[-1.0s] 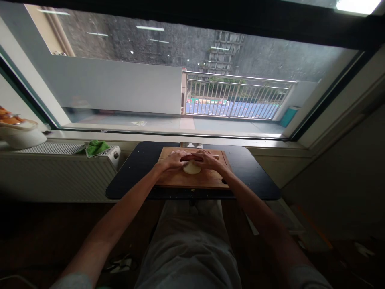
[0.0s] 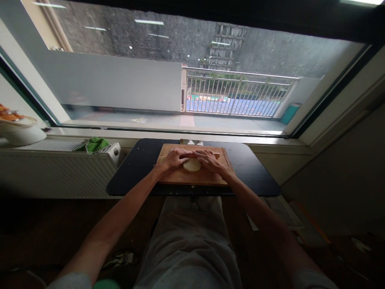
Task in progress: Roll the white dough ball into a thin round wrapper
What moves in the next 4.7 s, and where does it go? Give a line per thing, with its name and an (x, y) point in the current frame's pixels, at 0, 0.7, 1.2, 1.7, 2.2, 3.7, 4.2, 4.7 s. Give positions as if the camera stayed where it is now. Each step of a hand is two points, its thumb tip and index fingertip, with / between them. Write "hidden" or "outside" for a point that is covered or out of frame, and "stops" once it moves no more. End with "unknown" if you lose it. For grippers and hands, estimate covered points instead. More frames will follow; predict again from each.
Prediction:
wooden rolling pin: (193, 156) (193, 155) (192, 159) (192, 164) (192, 163) (193, 157) (193, 160) (192, 163)
left hand: (188, 158)/(193, 154) (183, 156)/(185, 154) (185, 155)/(184, 158) (184, 157)/(185, 155) (180, 155)/(182, 153) (185, 148)/(185, 145) (184, 151)/(185, 147) (183, 155)/(184, 148)
right hand: (198, 158)/(192, 152) (203, 156)/(196, 151) (201, 159)/(196, 159) (203, 164)/(197, 157) (205, 162)/(200, 154) (203, 150)/(200, 146) (203, 155)/(202, 148) (204, 160)/(201, 150)

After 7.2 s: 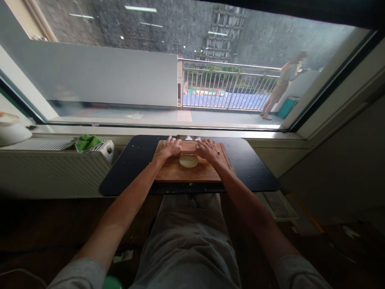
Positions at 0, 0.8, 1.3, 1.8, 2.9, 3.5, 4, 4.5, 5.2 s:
wooden rolling pin: (189, 153) (189, 159) (189, 166) (189, 163) (189, 153) (191, 159) (190, 165) (190, 158) (190, 152)
left hand: (179, 147)/(180, 142) (178, 153)/(180, 150) (182, 164)/(179, 155) (182, 158)/(179, 147) (181, 145)/(179, 140) (179, 152)/(180, 148) (181, 163)/(181, 153) (182, 156)/(182, 144) (182, 151)/(180, 142)
right hand: (198, 146)/(196, 143) (195, 152)/(198, 154) (197, 165)/(196, 153) (197, 158)/(198, 152) (200, 147)/(197, 140) (202, 155)/(200, 150) (198, 161)/(199, 155) (201, 156)/(197, 146) (201, 146)/(199, 140)

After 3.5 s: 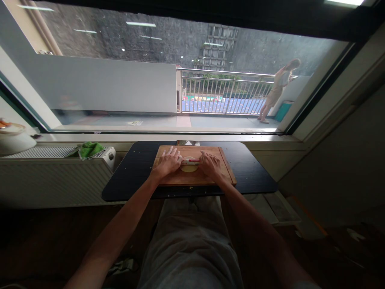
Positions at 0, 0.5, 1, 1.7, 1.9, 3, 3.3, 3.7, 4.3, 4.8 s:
wooden rolling pin: (191, 163) (190, 168) (190, 162) (190, 156) (191, 158) (190, 161) (190, 162) (190, 164) (190, 169) (190, 174)
left hand: (179, 156)/(180, 152) (181, 167)/(182, 157) (182, 160)/(182, 148) (182, 155)/(179, 146) (182, 155)/(180, 151) (170, 162)/(178, 156) (171, 164)/(178, 157) (172, 165)/(179, 160) (176, 168)/(178, 166) (176, 175)/(182, 168)
right hand: (201, 158)/(200, 153) (198, 164)/(198, 158) (200, 160)/(196, 150) (201, 150)/(198, 144) (202, 151)/(199, 148) (205, 165)/(198, 158) (201, 165)/(197, 162) (202, 165)/(197, 164) (202, 169)/(196, 166) (201, 175)/(195, 169)

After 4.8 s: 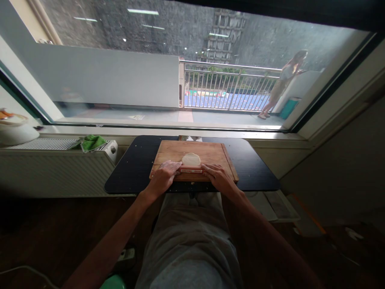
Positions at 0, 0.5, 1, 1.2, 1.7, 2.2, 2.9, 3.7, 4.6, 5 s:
wooden rolling pin: (191, 170) (191, 169) (190, 170) (191, 169) (191, 172) (191, 167) (191, 157) (191, 157) (191, 163) (192, 160)
left hand: (177, 170)/(183, 164) (179, 166)/(179, 157) (183, 162)/(181, 155) (183, 159)/(181, 152) (183, 166)/(181, 158) (182, 163)/(181, 153) (180, 146)/(180, 140) (183, 150)/(184, 143) (182, 156)/(184, 150) (183, 152)/(183, 150)
right hand: (203, 172)/(196, 165) (202, 168)/(197, 159) (197, 163)/(195, 154) (197, 162)/(195, 152) (196, 166)/(197, 156) (197, 162)/(197, 151) (198, 148)/(196, 141) (198, 147)/(196, 143) (197, 161)/(196, 149) (198, 153)/(196, 143)

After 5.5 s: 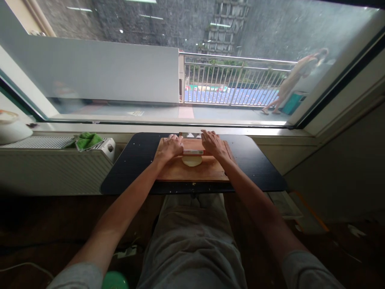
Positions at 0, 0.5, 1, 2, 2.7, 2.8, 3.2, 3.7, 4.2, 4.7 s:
wooden rolling pin: (193, 152) (193, 151) (192, 155) (192, 161) (193, 154) (192, 153) (192, 149) (192, 150) (193, 153) (194, 156)
left hand: (181, 143)/(182, 140) (182, 138)/(182, 136) (182, 148)/(183, 140) (183, 155)/(186, 148) (183, 146)/(183, 140) (182, 145)/(183, 140) (182, 140)/(182, 136) (182, 142)/(181, 135) (185, 146)/(185, 140) (185, 149)/(185, 140)
right hand: (202, 135)/(201, 131) (202, 132)/(200, 133) (198, 140)/(197, 139) (200, 154)/(201, 140) (198, 145)/(197, 136) (198, 141)/(198, 134) (198, 135)/(196, 133) (199, 137)/(198, 133) (200, 142)/(199, 135) (202, 152)/(199, 143)

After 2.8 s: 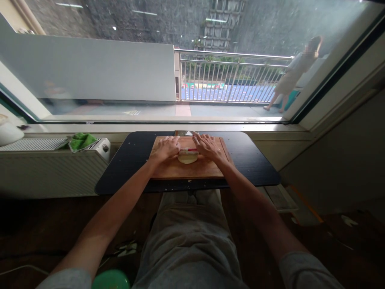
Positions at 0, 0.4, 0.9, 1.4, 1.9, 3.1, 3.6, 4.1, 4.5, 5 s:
wooden rolling pin: (188, 151) (188, 147) (189, 148) (189, 151) (190, 153) (213, 147) (215, 143) (206, 146) (198, 148) (207, 147)
left hand: (178, 143)/(178, 138) (177, 138)/(178, 134) (178, 140)/(177, 133) (181, 144)/(181, 138) (181, 147)/(180, 138) (192, 141)/(189, 143) (194, 154)/(188, 148) (176, 145)/(174, 150) unknown
right hand: (194, 139)/(193, 132) (193, 132)/(192, 130) (195, 135)/(193, 131) (196, 140)/(195, 133) (197, 149)/(195, 141) (223, 152)/(221, 147) (224, 151)/(222, 146) (216, 153)/(214, 150) (206, 154)/(206, 154) (214, 155)/(214, 155)

